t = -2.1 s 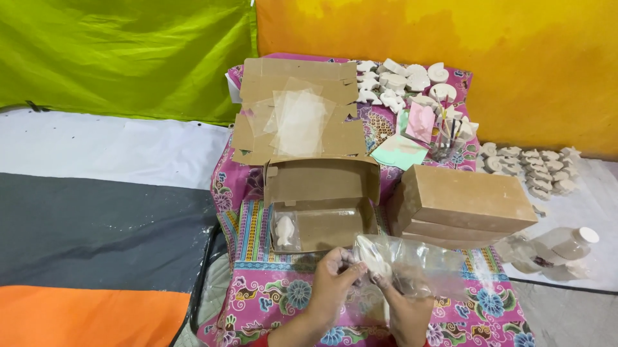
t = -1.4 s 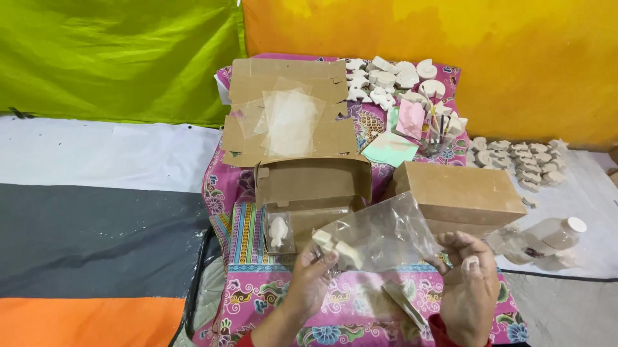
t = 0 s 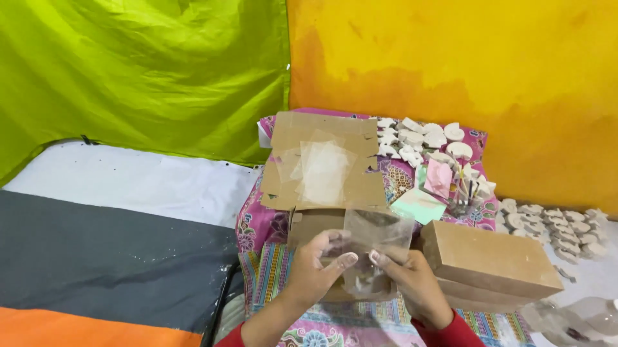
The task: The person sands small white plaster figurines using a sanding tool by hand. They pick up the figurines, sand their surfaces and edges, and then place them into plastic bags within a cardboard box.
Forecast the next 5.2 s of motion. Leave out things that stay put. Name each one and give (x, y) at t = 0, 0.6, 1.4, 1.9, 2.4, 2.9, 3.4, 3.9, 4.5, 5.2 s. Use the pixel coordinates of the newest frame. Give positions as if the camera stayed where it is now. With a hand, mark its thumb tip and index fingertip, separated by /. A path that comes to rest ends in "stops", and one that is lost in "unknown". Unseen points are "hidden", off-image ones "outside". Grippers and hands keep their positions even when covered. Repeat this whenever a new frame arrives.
white plaster figurine in clear plastic bag: (371, 265) (336, 164) (333, 152) (326, 169) (327, 173) stops
left hand: (356, 256)/(349, 236) (330, 154)/(328, 154) (324, 147)/(318, 143) (304, 183)/(326, 175) (307, 197)/(312, 199) (321, 192)/(312, 193) (317, 183)/(318, 175) (317, 196)/(317, 194) (316, 160)/(314, 168) (333, 182)/(321, 169)
right hand: (373, 255)/(361, 253) (343, 152)/(336, 152) (357, 152)/(344, 150) (353, 191)/(329, 180) (350, 202)/(333, 197) (341, 192)/(340, 199) (343, 188)/(344, 186) (341, 197)/(341, 198) (341, 166)/(339, 174) (338, 169)/(342, 173)

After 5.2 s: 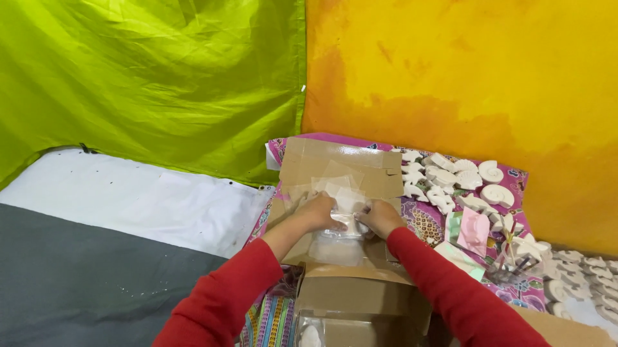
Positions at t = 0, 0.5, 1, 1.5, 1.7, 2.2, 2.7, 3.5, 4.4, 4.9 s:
white plaster figurine in clear plastic bag: (345, 222) (353, 222) (390, 305) outside (366, 332) (337, 338) (332, 339) (328, 341) (331, 334) (331, 334)
left hand: (348, 231)/(335, 210) (348, 238)/(340, 225) (389, 337)/(389, 327) outside outside/(275, 320) outside/(291, 318) outside/(295, 323) outside unknown
right hand: (355, 215)/(359, 219) (362, 218)/(369, 225) outside/(380, 326) outside (373, 339)/(375, 331) (343, 341)/(341, 326) (335, 344)/(340, 327) outside/(340, 336) (445, 183)/(439, 183) (436, 194)/(432, 180)

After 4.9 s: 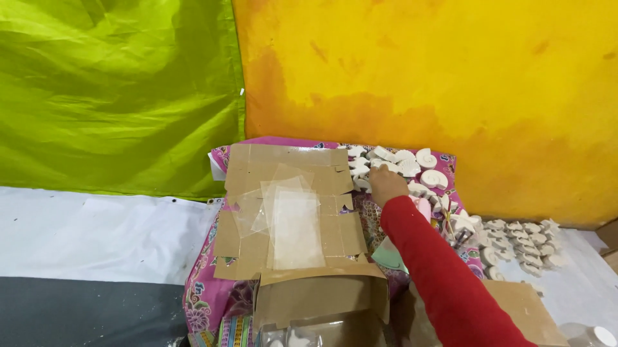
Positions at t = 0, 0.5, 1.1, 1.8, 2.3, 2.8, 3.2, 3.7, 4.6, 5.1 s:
right hand: (381, 189)/(376, 176) outside outside outside outside outside outside outside outside outside

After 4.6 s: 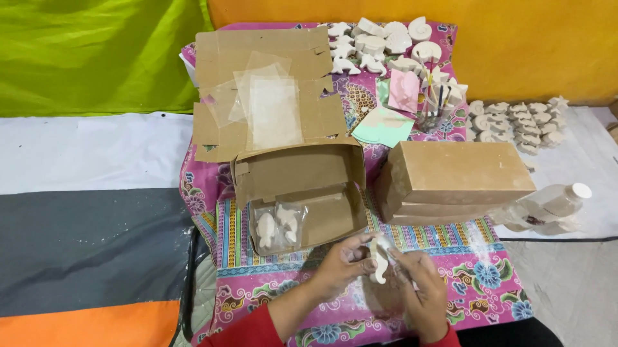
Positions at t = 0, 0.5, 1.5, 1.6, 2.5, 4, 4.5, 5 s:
white plaster seahorse figurine: (380, 261) (381, 263) (393, 258) (387, 254) (391, 260) (379, 245) (385, 251) (387, 253)
flat gray sanding tool: (395, 260) (397, 261) (417, 252) (401, 259) (419, 248) (404, 252) (415, 232) (400, 240)
left hand: (377, 267)/(380, 238) (376, 262)/(383, 250) (388, 259)/(390, 234) (383, 254)/(388, 233) (384, 256)/(391, 236) (380, 252)/(384, 227) (381, 257)/(388, 231) (384, 257)/(388, 245)
right hand: (404, 271)/(397, 251) (404, 271)/(398, 253) (416, 273)/(414, 254) (410, 281)/(406, 260) (412, 267)/(411, 252) (418, 272)/(411, 252) (416, 251)/(412, 239) (405, 260)/(403, 244)

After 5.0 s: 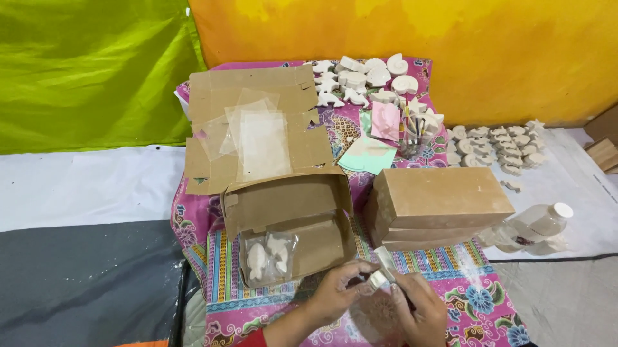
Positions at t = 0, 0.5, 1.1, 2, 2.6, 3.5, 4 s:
white plaster seahorse figurine: (378, 280) (373, 274) (359, 266) (365, 274) (360, 268) (360, 277) (361, 286)
flat gray sanding tool: (389, 267) (398, 266) (383, 270) (377, 281) (375, 286) (389, 310) (381, 306)
left hand: (374, 284)/(378, 272) (371, 283)/(373, 263) (355, 263)/(367, 259) (363, 268)/(370, 252) (350, 255)/(366, 246) (364, 272)/(365, 256) (370, 277)/(367, 264)
right hand: (395, 287)/(392, 270) (401, 286)/(397, 273) (394, 284)/(385, 268) (388, 286)/(379, 273) (394, 304)/(377, 286) (396, 319)/(397, 309) (373, 306)/(383, 298)

